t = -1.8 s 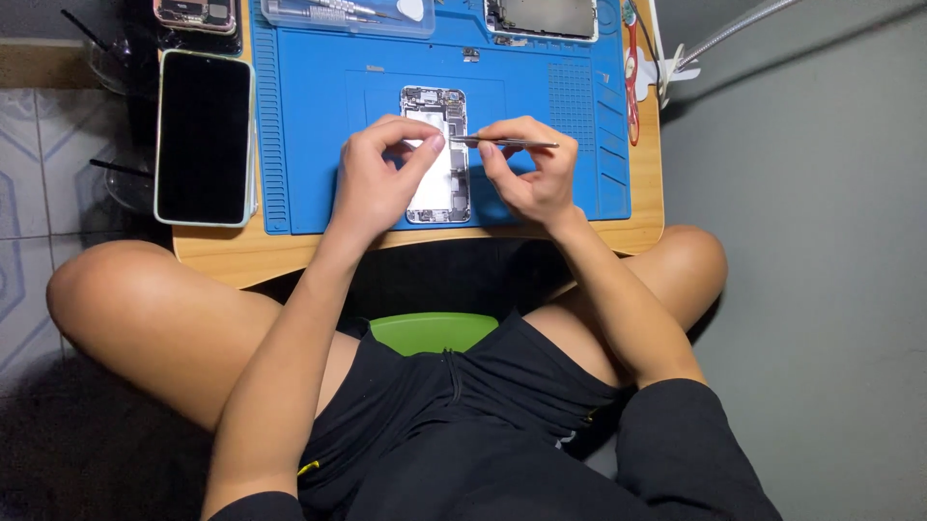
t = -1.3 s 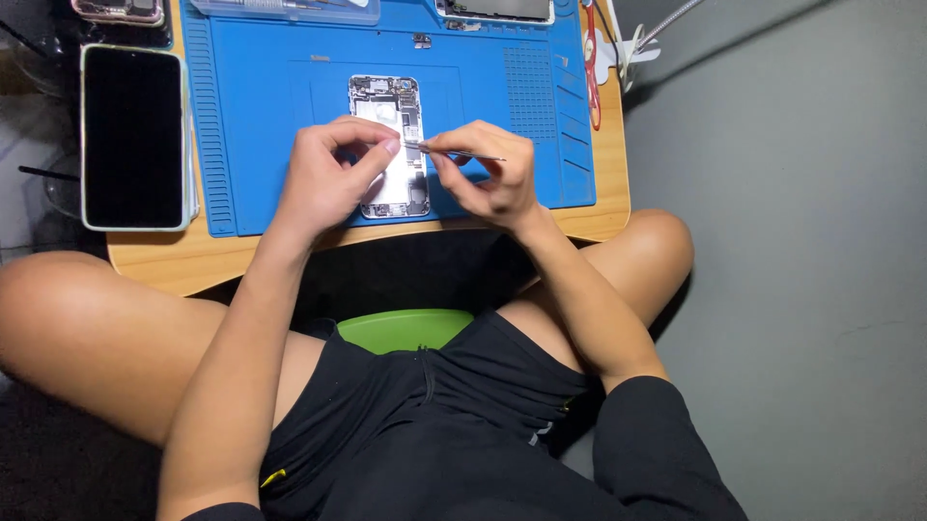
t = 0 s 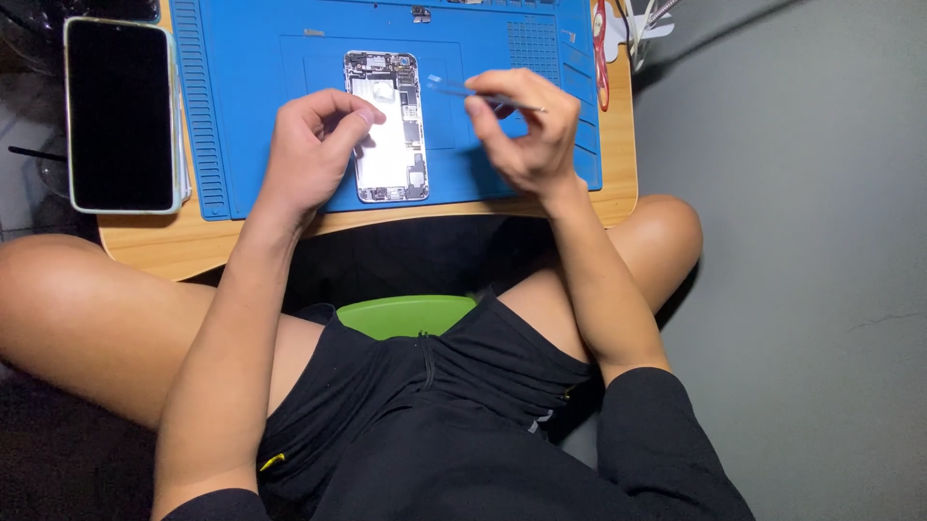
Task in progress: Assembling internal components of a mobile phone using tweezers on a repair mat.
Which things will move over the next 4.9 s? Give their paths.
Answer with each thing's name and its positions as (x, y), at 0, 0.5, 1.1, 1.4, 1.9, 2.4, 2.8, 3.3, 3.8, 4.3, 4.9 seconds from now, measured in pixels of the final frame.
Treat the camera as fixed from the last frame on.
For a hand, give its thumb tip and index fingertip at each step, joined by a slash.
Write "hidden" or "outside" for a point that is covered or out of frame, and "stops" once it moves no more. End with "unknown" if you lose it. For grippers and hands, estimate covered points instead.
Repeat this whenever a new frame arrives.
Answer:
metal tweezers: (490, 97) (565, 53) (551, 30) (535, 50) stops
white precision screwdriver: hidden hidden hidden hidden hidden hidden outside (459, 73) (457, 69) (455, 80) (443, 93)
left hand: (369, 113)/(381, 119) (367, 112)/(375, 116) (372, 115)/(375, 116) (372, 112)/(377, 114) (355, 98)/(363, 106) (361, 94)/(369, 105) (370, 101)/(371, 102) (379, 113)/(384, 110) (391, 121)/(391, 123) (403, 126)/(399, 127) (414, 131)/(405, 128)
right hand: (472, 96)/(470, 89) (558, 39)/(552, 22) (547, 61)/(549, 19) (543, 57)/(542, 22) outside outside outside (458, 68)/(463, 56) (450, 76)/(468, 41) (439, 98)/(481, 49) (422, 115)/(470, 65)

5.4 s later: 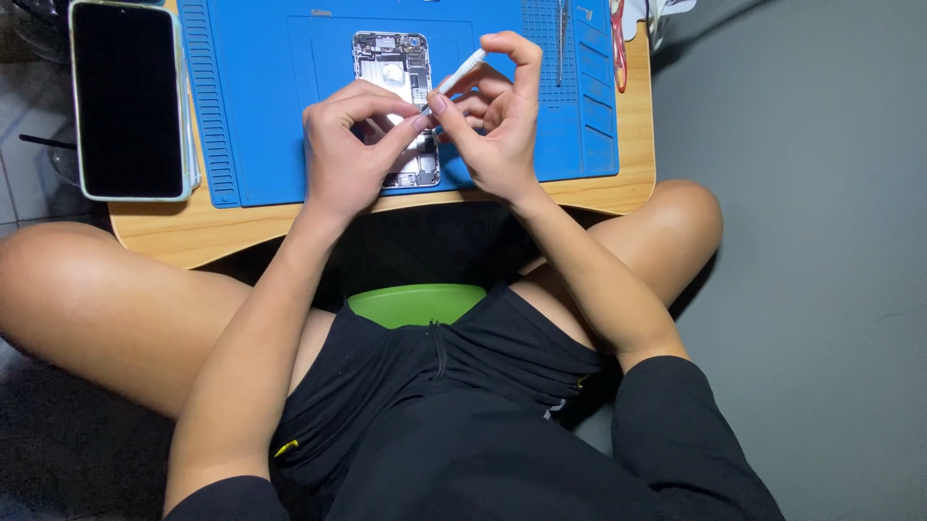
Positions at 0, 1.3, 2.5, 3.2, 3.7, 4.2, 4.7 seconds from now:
white precision screwdriver: (455, 78) (460, 77) (463, 73) (378, 12) (375, 16) (374, 17) (365, 13)
left hand: (429, 116)/(420, 114) (428, 116)/(421, 114) (433, 125)/(402, 102) (407, 105)/(361, 59) (403, 105)/(360, 66) stops
right hand: (433, 101)/(482, 51) (437, 96)/(487, 49) (441, 90)/(493, 46) (372, 29)/outside (369, 33)/outside (369, 37)/outside (355, 5)/(366, 2)

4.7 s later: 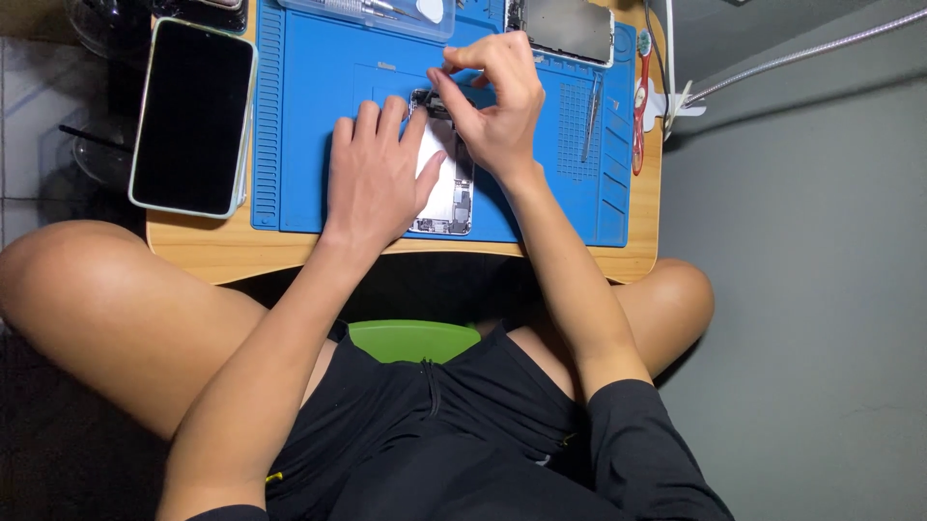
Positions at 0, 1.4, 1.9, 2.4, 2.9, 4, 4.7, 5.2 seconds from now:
right hand: (435, 65)/(446, 65) (436, 74)/(446, 81) (433, 80)/(427, 58) (439, 77)/(436, 67) (436, 77)/(440, 67) (429, 78)/(441, 73) (433, 79)/(434, 79) (424, 84)/(429, 67)

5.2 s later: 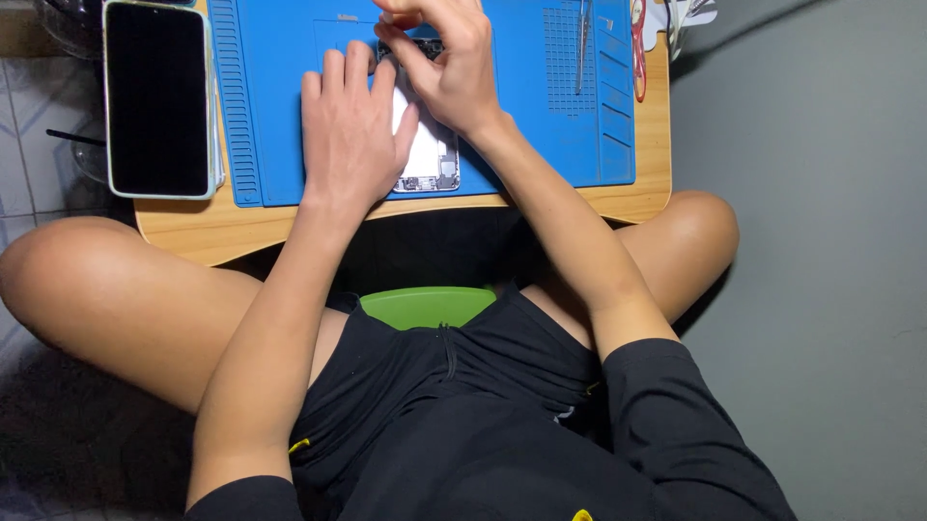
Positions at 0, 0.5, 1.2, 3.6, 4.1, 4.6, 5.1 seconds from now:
metal tweezers: (584, 45) (584, 45) (584, 45) (584, 45) (588, 32) (592, 21) (585, 27)
left hand: (415, 98)/(379, 81) (415, 98)/(380, 80) (417, 100)/(384, 69) (427, 111)/(390, 57) (420, 100)/(391, 62) (408, 107)/(385, 56) (145, 377)/(61, 366)
right hand: (382, 27)/(380, 4) (394, 15)/(393, 16) (389, 20)/(401, 23) outside (568, 32)/(576, 28) (589, 40)/(602, 1) (586, 46)/(587, 27)

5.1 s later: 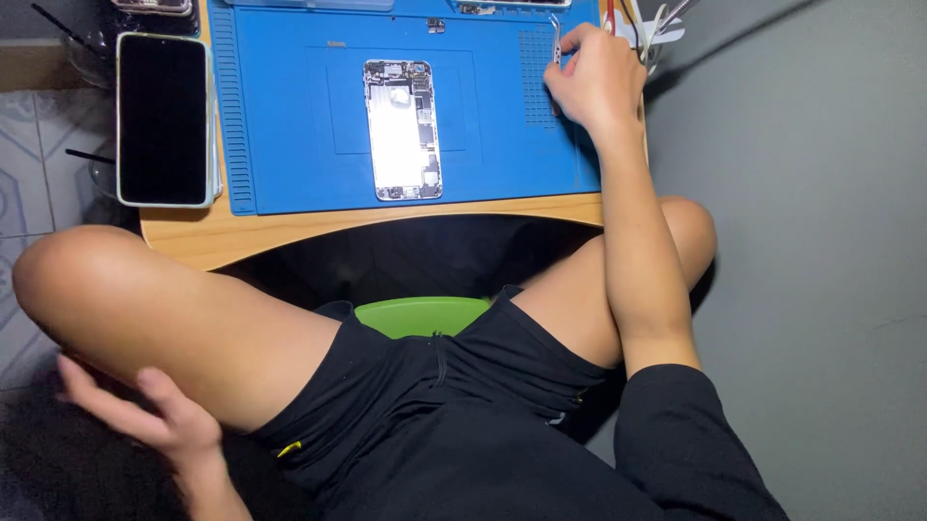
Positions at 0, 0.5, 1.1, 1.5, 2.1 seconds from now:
left hand: (146, 374)/(71, 362) (300, 458)/(273, 459) (319, 490)/(288, 450) (330, 482)/(311, 456) (298, 452)/(281, 462)

